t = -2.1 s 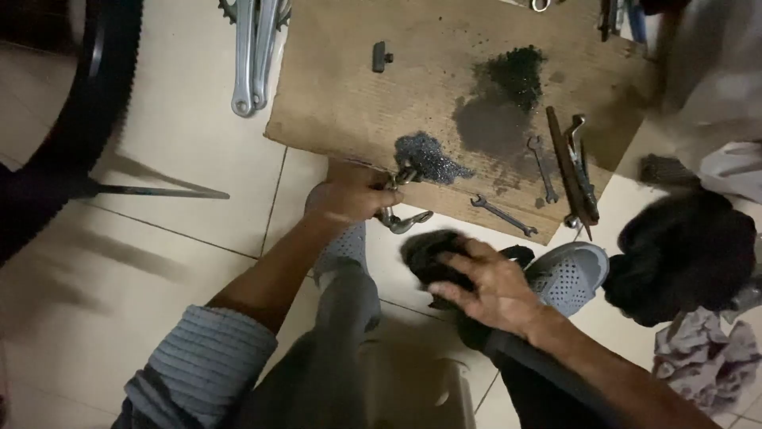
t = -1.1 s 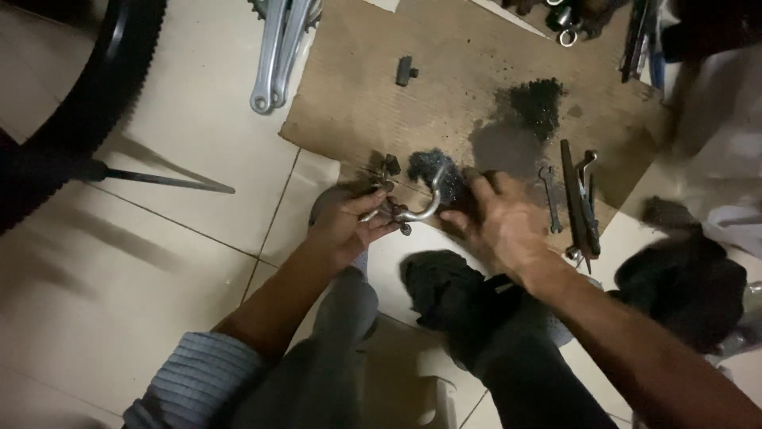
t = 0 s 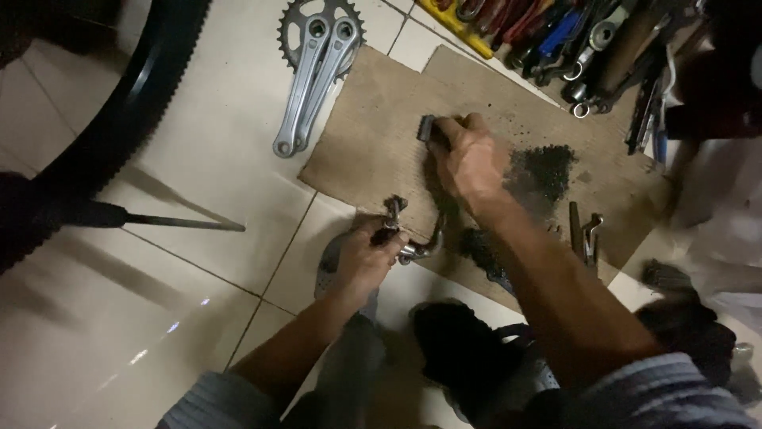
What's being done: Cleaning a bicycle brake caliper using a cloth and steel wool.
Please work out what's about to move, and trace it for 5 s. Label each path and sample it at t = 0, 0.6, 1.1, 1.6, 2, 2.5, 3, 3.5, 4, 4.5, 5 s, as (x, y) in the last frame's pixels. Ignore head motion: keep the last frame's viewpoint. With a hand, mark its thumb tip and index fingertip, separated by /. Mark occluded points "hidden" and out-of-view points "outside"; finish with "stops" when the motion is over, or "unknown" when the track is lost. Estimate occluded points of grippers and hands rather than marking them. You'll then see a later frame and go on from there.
black cleaning cloth: (455, 337) (455, 337) (455, 337) (455, 337) (449, 344) (435, 321) (550, 267) (548, 299) (552, 278) (656, 383) hidden
dark brake pad: (426, 129) (457, 188) (484, 220) (480, 213) (489, 227) (485, 222) (501, 233) (529, 269) (536, 259) (670, 340) hidden
left hand: (404, 235)/(397, 243) (454, 186)/(448, 176) (478, 215)/(488, 216) (479, 210)/(488, 204) (489, 228)/(498, 207) (493, 230)/(494, 212) (504, 245)/(506, 229) (530, 285)/(536, 264) (546, 265)/(549, 232) (713, 401)/(726, 329) unknown
right hand: (442, 152)/(441, 131) (476, 205)/(469, 183) (499, 240)/(510, 220) (489, 281)/(508, 250) (465, 351)/(450, 323) (460, 342)/(455, 312) (567, 286)/(588, 221) (561, 279)/(551, 263) (570, 289)/(584, 230) (745, 367)/(723, 270) unknown

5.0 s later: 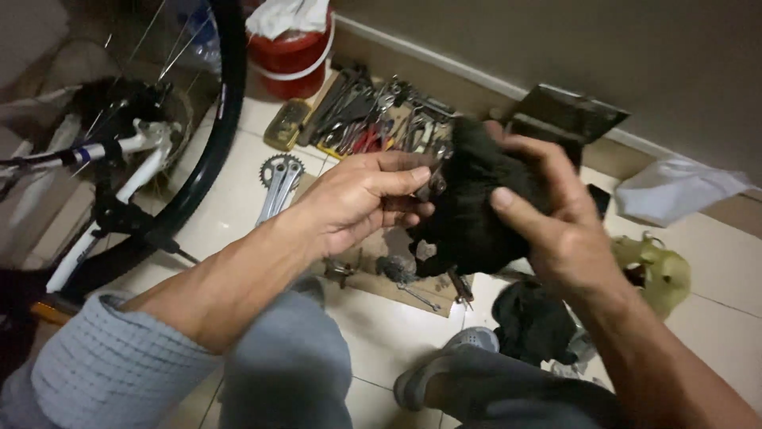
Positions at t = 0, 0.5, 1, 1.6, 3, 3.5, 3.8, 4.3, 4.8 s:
black cleaning cloth: (476, 205) (501, 302) (453, 295) (453, 312) (432, 311) (447, 310) (443, 304) (452, 308) (443, 314)
dark brake pad: (436, 174) (488, 251) (459, 243) (459, 250) (462, 234) (451, 234) (457, 239) (459, 249) (457, 258)
left hand: (428, 180)/(434, 169) (481, 251)/(479, 239) (461, 256)/(465, 236) (459, 264)/(457, 236) (462, 235)/(463, 211) (442, 223)/(451, 206) (448, 239)/(454, 214) (450, 256)/(461, 234) (452, 261)/(455, 240)
right hand: (497, 199)/(501, 149) (515, 247)/(523, 209) (472, 265)/(484, 241) (463, 268)/(474, 243) (459, 252)/(475, 239) (471, 254)/(485, 228) (468, 254)/(482, 238) (496, 242)/(516, 229) (458, 261)/(480, 247)

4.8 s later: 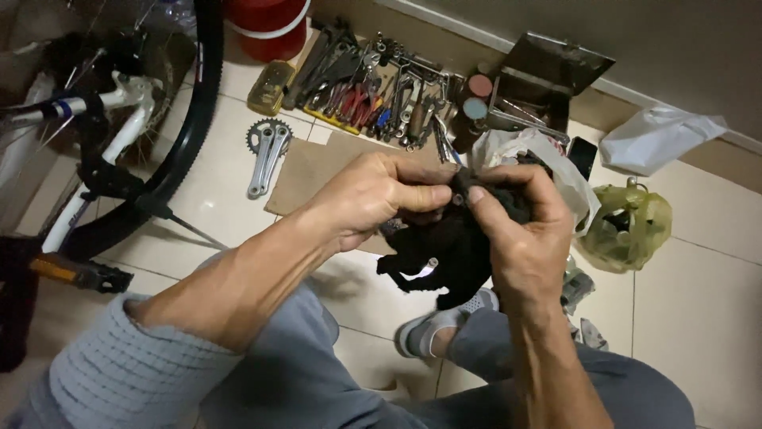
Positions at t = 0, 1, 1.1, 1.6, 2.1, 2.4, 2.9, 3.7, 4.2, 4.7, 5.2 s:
black cleaning cloth: (450, 238) (436, 234) (440, 240) (457, 234) (438, 249) (429, 254) (419, 250) (446, 246) (443, 246) (444, 270) (402, 286)
dark brake pad: (460, 189) (458, 173) (455, 177) (463, 180) (456, 196) (447, 192) (458, 201) (455, 196) (459, 200) (436, 180) (353, 193)
left hand: (455, 192)/(456, 176) (451, 158)/(436, 155) (450, 161)/(434, 159) (456, 184)/(452, 139) (449, 210)/(448, 131) (442, 198)/(450, 157) (456, 202)/(450, 176) (455, 193)/(459, 166) (455, 203)/(454, 165) (428, 177)/(432, 145) (354, 199)/(351, 179)
right hand: (462, 189)/(482, 174) (463, 184)/(469, 169) (469, 180)/(477, 165) (473, 175)/(479, 158) (456, 192)/(463, 176) (462, 197)/(469, 185) (465, 205)/(471, 191) (496, 201)/(506, 182) (478, 201)/(487, 182) (446, 231)/(448, 211) (384, 211)/(387, 219)

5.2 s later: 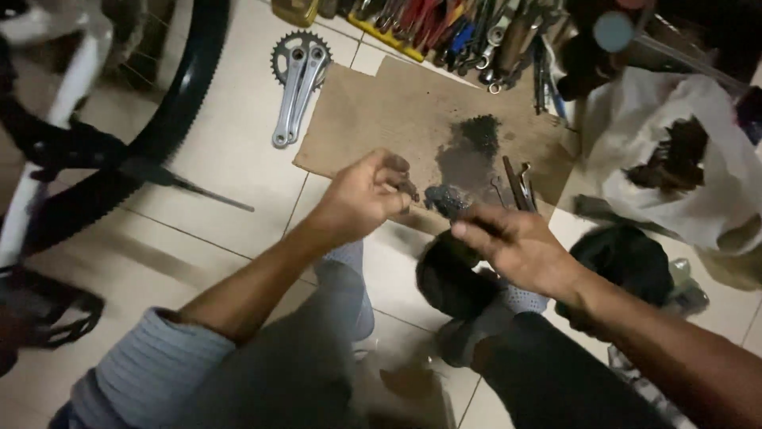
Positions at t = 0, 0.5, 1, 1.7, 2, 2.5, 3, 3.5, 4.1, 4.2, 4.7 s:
silver brake caliper: (382, 196) (382, 196) (382, 196) (382, 196) (382, 196) (382, 196) (382, 196) (382, 196) (382, 196) (382, 196) (401, 207)
dark brake pad: (407, 189) (423, 173) (427, 170) (423, 172) (428, 170) (431, 171) (427, 171) (430, 174) (390, 163) (396, 165) (407, 172)
left hand: (408, 204)/(405, 164) (419, 174)/(426, 151) (429, 170)/(435, 155) (425, 164)/(430, 159) (427, 165)/(430, 158) (430, 166)/(431, 157) (427, 167)/(426, 160) (432, 169)/(428, 163) (399, 166)/(396, 157) (399, 169)/(400, 159) (407, 173)/(408, 164)
right hand: (451, 227)/(453, 232) (427, 172)/(424, 193) (432, 168)/(435, 185) (432, 176)/(431, 170) (431, 173)/(433, 169) (434, 169)/(436, 176) (427, 176)/(432, 171) (429, 176)/(434, 177) (436, 195)/(438, 198) (433, 205)/(434, 204) (414, 208)/(413, 206)

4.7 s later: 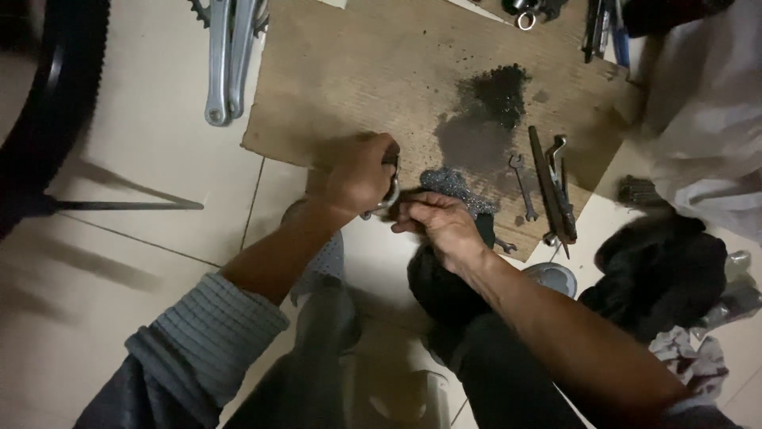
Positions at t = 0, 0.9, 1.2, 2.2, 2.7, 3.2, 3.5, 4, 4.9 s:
silver brake caliper: (386, 199) (396, 176) (395, 180) (388, 188) (386, 195) stops
dark brake pad: (392, 155) (397, 165) (391, 167) (379, 176) (382, 174) stops
left hand: (391, 159)/(393, 142) (394, 161)/(398, 160) (394, 166)/(404, 158) (386, 167)/(387, 163) (398, 168)/(386, 168) (392, 167)/(401, 160) (390, 166)/(399, 157) (393, 168)/(391, 167) (392, 165)/(401, 159)
right hand: (401, 208)/(401, 203) (385, 205)/(384, 194) (376, 216)/(377, 205) (376, 222)/(379, 214) (403, 180)/(406, 172) (401, 182)/(404, 173) (402, 179)/(407, 168) (407, 179)/(412, 166) (397, 175)/(402, 167)

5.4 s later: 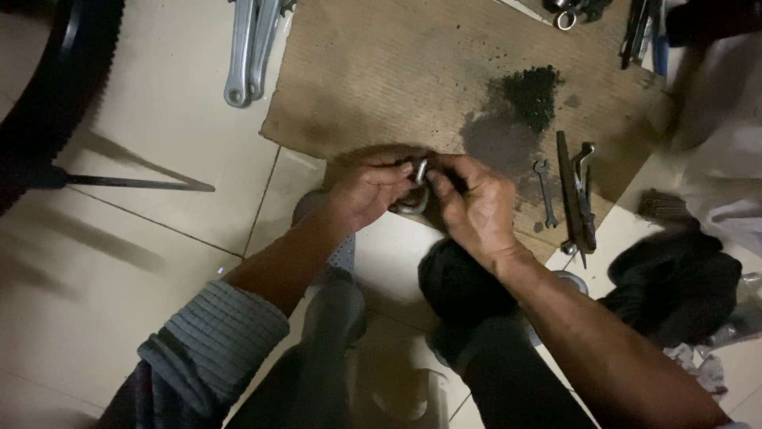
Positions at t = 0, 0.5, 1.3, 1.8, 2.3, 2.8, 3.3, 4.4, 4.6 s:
small brake pad nut: hidden hidden (449, 169) (461, 173) (473, 174) (472, 169) (429, 171) hidden hidden
left hand: (422, 163)/(431, 155) (426, 159)/(412, 161) (426, 166)/(432, 158) (425, 160)/(429, 157) (424, 166)/(420, 156) (424, 155)/(412, 176) (423, 160)/(419, 158) (427, 153)/(428, 157) (429, 153)/(424, 165)
right hand: (433, 172)/(432, 164) (437, 176)/(440, 168) (445, 176)/(449, 158) (467, 176)/(468, 170) (479, 175)/(472, 153) (481, 170)/(471, 159) (425, 173)/(429, 165) (428, 175)/(434, 174) (432, 177)/(428, 174)

